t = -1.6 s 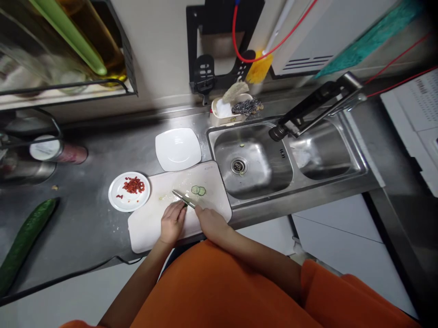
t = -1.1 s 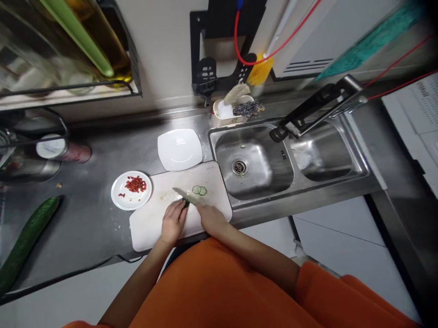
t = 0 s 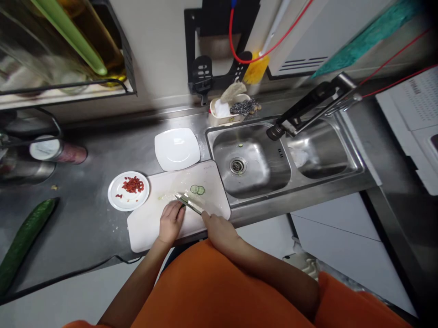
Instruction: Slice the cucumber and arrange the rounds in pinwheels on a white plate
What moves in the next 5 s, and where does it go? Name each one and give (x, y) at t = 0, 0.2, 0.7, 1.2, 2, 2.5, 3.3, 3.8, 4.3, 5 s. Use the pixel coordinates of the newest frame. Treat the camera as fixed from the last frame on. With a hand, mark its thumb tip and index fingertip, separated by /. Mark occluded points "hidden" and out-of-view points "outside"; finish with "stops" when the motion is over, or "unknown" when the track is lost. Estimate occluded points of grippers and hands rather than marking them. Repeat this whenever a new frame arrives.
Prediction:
kitchen knife: (194, 207) (194, 207) (192, 204) (190, 203) (195, 196) (192, 205) (191, 205) (188, 202) (185, 199) (192, 205)
right hand: (212, 223)/(205, 217) (211, 224)/(205, 218) (209, 218)/(203, 216) (206, 217)/(200, 214) (210, 210)/(202, 205) (209, 220)/(203, 216) (208, 219)/(203, 215) (205, 215)/(199, 214) (198, 210)/(194, 210) (209, 219)/(203, 216)

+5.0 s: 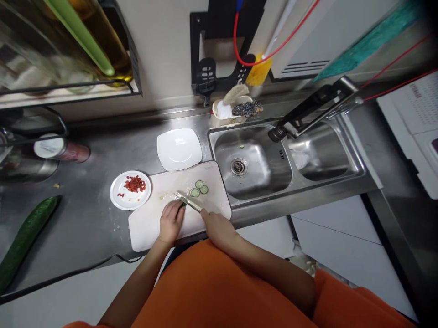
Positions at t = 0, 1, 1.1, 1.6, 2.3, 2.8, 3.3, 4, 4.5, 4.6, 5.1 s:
kitchen knife: (193, 205) (191, 204) (191, 204) (188, 201) (186, 198) (203, 200) (209, 198) (220, 214) (213, 215) (210, 213) (202, 211)
short cucumber piece: (180, 208) (179, 208) (179, 208) (179, 207) (181, 207) (132, 223) (132, 228) stops
left hand: (182, 209)/(183, 202) (182, 208)/(183, 202) (182, 208)/(183, 202) (182, 208)/(183, 202) (183, 209)/(183, 201) (136, 222)/(127, 216) (186, 207)/(183, 199) (201, 193)/(202, 187) (180, 198)/(184, 196) (175, 200)/(180, 197) (177, 202)/(173, 197)
right hand: (210, 219)/(204, 216) (209, 219)/(203, 216) (208, 219)/(202, 216) (203, 214)/(197, 213) (199, 211)/(192, 207) (212, 206)/(210, 204) (216, 204)/(213, 199) (230, 221)/(226, 218) (229, 224)/(222, 220) (222, 221)/(218, 218) (210, 215)/(209, 212)

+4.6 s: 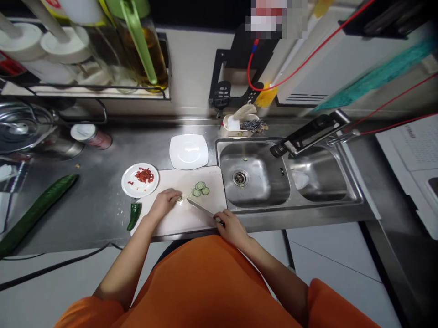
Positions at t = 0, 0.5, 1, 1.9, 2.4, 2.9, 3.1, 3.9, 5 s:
kitchen knife: (208, 212) (201, 210) (195, 204) (189, 208) (190, 209) (201, 210) (202, 210) (205, 210) (202, 208)
cucumber slice: (180, 197) (179, 196) (179, 195) (179, 195) (180, 195) (169, 195) (162, 195) stops
cucumber slice: hidden hidden hidden hidden hidden hidden hidden (199, 189) (181, 194)
left hand: (178, 195)/(182, 194) (179, 198)/(176, 193) (177, 199)/(175, 194) (177, 199)/(176, 194) (177, 199)/(175, 194) (164, 196)/(165, 195) (156, 198)/(158, 196) (199, 185)/(200, 183) (180, 198)/(179, 193)
right hand: (219, 222)/(215, 219) (208, 215)/(207, 213) (206, 215)/(200, 207) (200, 220)/(194, 212) (203, 225)/(196, 215) (216, 225)/(208, 216) (217, 225)/(209, 215) (218, 220)/(211, 216) (215, 222)/(209, 212)

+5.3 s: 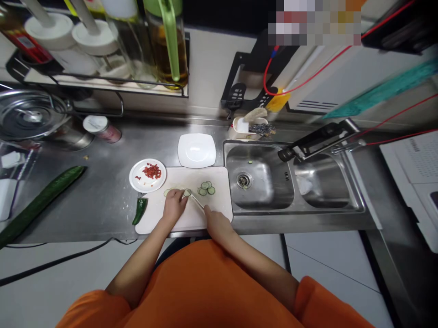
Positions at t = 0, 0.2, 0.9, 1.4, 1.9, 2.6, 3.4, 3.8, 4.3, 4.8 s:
kitchen knife: (201, 206) (200, 204) (200, 205) (199, 205) (205, 213) (207, 211) (208, 211) (208, 211) (208, 211) (202, 206)
cucumber slice: (188, 192) (187, 192) (187, 192) (187, 192) (188, 193) (168, 193) stops
cucumber slice: hidden hidden hidden hidden hidden hidden (205, 187) (193, 189) (189, 192) (189, 192)
left hand: (186, 195)/(185, 191) (186, 195)/(186, 190) (186, 195)/(186, 191) (186, 195)/(186, 190) (185, 193)/(187, 194) (163, 194)/(164, 193) (203, 188)/(203, 185) (190, 187)/(192, 184) (188, 196)/(187, 190) (187, 196)/(187, 191)
right hand: (213, 218)/(206, 210) (211, 216)/(205, 210) (210, 216)/(204, 210) (209, 216)/(203, 211) (219, 226)/(212, 219) (221, 225)/(214, 218) (222, 223)/(214, 218) (224, 224)/(215, 217) (223, 225)/(214, 216) (213, 218)/(206, 211)

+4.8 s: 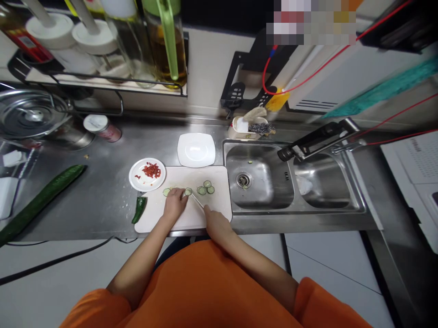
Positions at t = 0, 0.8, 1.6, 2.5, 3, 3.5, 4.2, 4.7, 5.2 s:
kitchen knife: (201, 205) (199, 204) (206, 211) (207, 212) (207, 211) (208, 211) (206, 207) (199, 203) (199, 203)
cucumber slice: (188, 191) (189, 191) (189, 192) (167, 192) stops
cucumber slice: hidden hidden hidden hidden (201, 190) (203, 191) (186, 191) stops
left hand: (186, 195)/(186, 190) (186, 195)/(186, 190) (187, 195)/(187, 191) (164, 193)/(163, 191) (201, 193)/(199, 189) (199, 192)/(201, 190) (184, 195)/(184, 190) stops
right hand: (212, 217)/(205, 210) (209, 216)/(203, 211) (219, 225)/(212, 220) (219, 227)/(213, 216) (220, 226)/(213, 217) (220, 225)/(213, 217) (221, 225)/(211, 215) (209, 216)/(203, 209) (208, 215)/(202, 210)

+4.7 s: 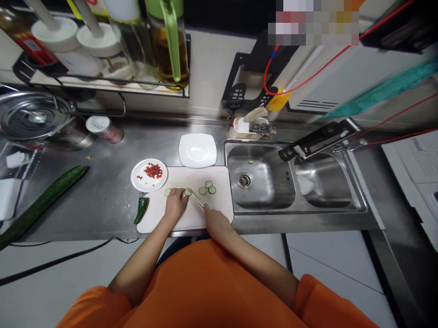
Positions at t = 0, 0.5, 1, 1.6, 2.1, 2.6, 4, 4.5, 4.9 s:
kitchen knife: (201, 203) (200, 203) (202, 206) (207, 211) (208, 210) (208, 211) (207, 206) (204, 204) (203, 203)
cucumber slice: (188, 191) (188, 192) (188, 191) (184, 191) (170, 192) stops
cucumber slice: (203, 190) (203, 190) (203, 190) (203, 190) (203, 190) (203, 191) (191, 192) stops
left hand: (186, 195)/(186, 190) (187, 195)/(186, 191) (187, 195)/(186, 191) (183, 191)/(182, 193) (165, 193)/(165, 192) (198, 192)/(199, 188) (188, 196)/(188, 191) stops
right hand: (211, 216)/(205, 209) (210, 215)/(204, 210) (212, 220)/(206, 213) (220, 226)/(213, 219) (221, 227)/(214, 218) (221, 226)/(214, 216) (220, 220)/(213, 212) (215, 215)/(209, 210) (214, 215)/(208, 210)

